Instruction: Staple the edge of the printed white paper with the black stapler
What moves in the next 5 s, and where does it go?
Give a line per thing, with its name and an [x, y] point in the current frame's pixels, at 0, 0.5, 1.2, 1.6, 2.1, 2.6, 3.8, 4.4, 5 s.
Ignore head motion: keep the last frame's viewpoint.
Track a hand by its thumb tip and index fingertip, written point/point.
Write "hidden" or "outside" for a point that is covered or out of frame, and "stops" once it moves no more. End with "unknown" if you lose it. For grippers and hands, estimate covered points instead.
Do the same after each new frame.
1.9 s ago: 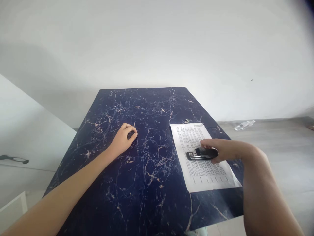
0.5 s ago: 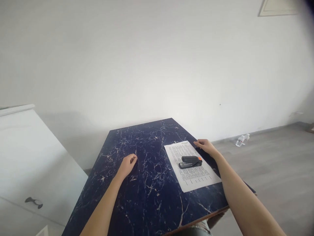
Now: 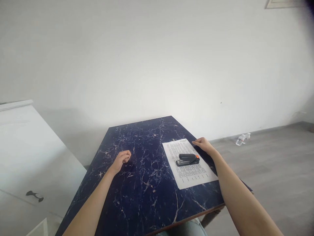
black stapler: [188, 159] [188, 159] [185, 159] [171, 167] [132, 170] [121, 175] [121, 175] [119, 175] [141, 169]
printed white paper: [187, 163] [187, 163] [187, 163] [172, 170] [131, 175] [117, 181] [117, 181] [117, 181] [141, 175]
left hand: [129, 155]/[128, 158] [129, 157]/[126, 160] [131, 154]/[135, 155] [132, 154]/[135, 154] [97, 152]/[96, 154] [73, 159]/[73, 165] [91, 152]/[89, 158] [102, 151]/[101, 154] [129, 154]/[127, 156]
right hand: [191, 142]/[202, 144] [196, 150]/[196, 149] [196, 162]/[191, 157] [184, 172]/[176, 166] [139, 179]/[138, 170] [141, 160]/[139, 154] [122, 150]/[119, 149] [123, 179]/[120, 173] [145, 170]/[141, 166]

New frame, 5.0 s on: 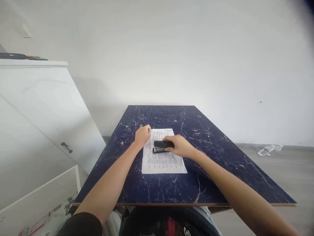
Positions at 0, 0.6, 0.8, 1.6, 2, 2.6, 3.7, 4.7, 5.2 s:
black stapler: [163, 146] [192, 138] [191, 138] [190, 142] [193, 145] [191, 145] [188, 145] [187, 146] [187, 147]
left hand: [151, 130]/[149, 132] [180, 149]/[174, 142] [184, 158]/[176, 144] [184, 171]/[181, 166] [178, 160]/[177, 158] [184, 162]/[182, 159] [189, 167]/[187, 157] stops
right hand: [167, 148]/[164, 143] [196, 140]/[193, 136] [194, 141]/[191, 136] [193, 146]/[188, 141] [196, 148]/[190, 143] [191, 149]/[186, 144] [185, 148]/[182, 145] [178, 135]/[181, 141] [180, 135]/[183, 142]

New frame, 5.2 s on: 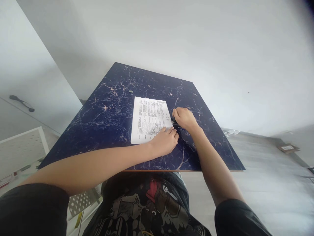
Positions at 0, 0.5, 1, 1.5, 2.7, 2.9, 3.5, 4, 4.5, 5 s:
black stapler: [179, 123] [179, 123] [179, 123] [180, 122] [185, 119] [188, 119] [190, 116] [160, 110] stops
printed white paper: [152, 120] [152, 120] [152, 120] [152, 120] [151, 121] [152, 121] [159, 120] stops
left hand: [177, 141]/[176, 134] [177, 141]/[176, 134] [178, 141]/[176, 135] [177, 141]/[176, 134] [177, 140]/[173, 136] [177, 141]/[175, 137] [182, 146]/[181, 136] [142, 94]/[144, 99] [143, 98]/[147, 100] [147, 99]/[152, 100]
right hand: [174, 110]/[175, 117] [173, 113]/[173, 117] [171, 114]/[172, 119] [176, 109]/[175, 117] [187, 108]/[184, 115] [188, 105]/[188, 115] [193, 120]/[193, 117] [163, 115]/[164, 112] [174, 108]/[171, 107] [169, 113]/[164, 109]

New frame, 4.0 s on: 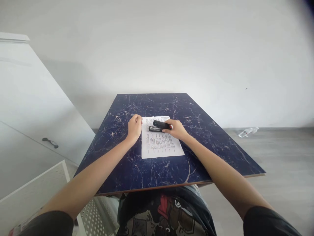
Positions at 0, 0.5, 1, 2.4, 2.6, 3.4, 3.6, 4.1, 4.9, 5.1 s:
black stapler: [160, 127] [160, 128] [159, 127] [159, 127] [159, 128] [160, 127] [162, 121] [160, 122] [162, 120] [165, 118]
left hand: [141, 117]/[143, 121] [142, 120]/[146, 121] [146, 120]/[150, 120] [142, 121]/[144, 120] [144, 126]/[147, 123] [147, 131]/[150, 127] [147, 123]/[148, 119] [143, 120]/[150, 121] [146, 122]/[148, 121] [143, 120]/[145, 120]
right hand: [164, 131]/[164, 127] [172, 122]/[169, 122] [169, 127]/[163, 125] [169, 127]/[164, 124] [168, 127]/[164, 124] [163, 130]/[163, 125] [166, 125]/[167, 119] [173, 125]/[165, 121] [175, 123]/[167, 120] [170, 122]/[171, 116]

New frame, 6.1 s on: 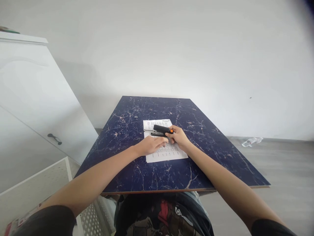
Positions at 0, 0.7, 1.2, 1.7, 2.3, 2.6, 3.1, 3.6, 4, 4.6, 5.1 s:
small silver strip of staples: hidden hidden [163, 138] [174, 125] hidden hidden hidden [133, 116] [133, 117] stops
left hand: [164, 146]/[167, 144] [164, 145]/[163, 142] [164, 143]/[162, 140] [162, 136]/[162, 132] [129, 121]/[129, 117] [135, 123]/[138, 118] [136, 124]/[139, 118] [137, 124]/[139, 118] [135, 122]/[138, 118] [135, 122]/[138, 121] [139, 119]/[139, 117]
right hand: [165, 133]/[169, 131] [165, 144]/[161, 139] [165, 142]/[163, 140] [174, 127]/[174, 124] [190, 124]/[189, 121] [186, 125]/[185, 121] stops

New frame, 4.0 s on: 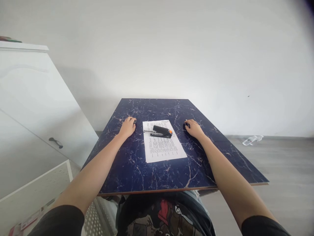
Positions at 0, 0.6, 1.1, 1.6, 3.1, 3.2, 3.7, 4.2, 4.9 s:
small silver strip of staples: [132, 119] [134, 122] [134, 120] [142, 122] [147, 130] [147, 130] [147, 130] [147, 130] hidden
left hand: [134, 124]/[137, 120] [135, 124]/[138, 123] [139, 121]/[138, 119] [142, 119]/[141, 121] [149, 132]/[150, 126] [149, 133]/[151, 127] [149, 133]/[151, 128] [149, 133]/[151, 129] [145, 125]/[145, 127]

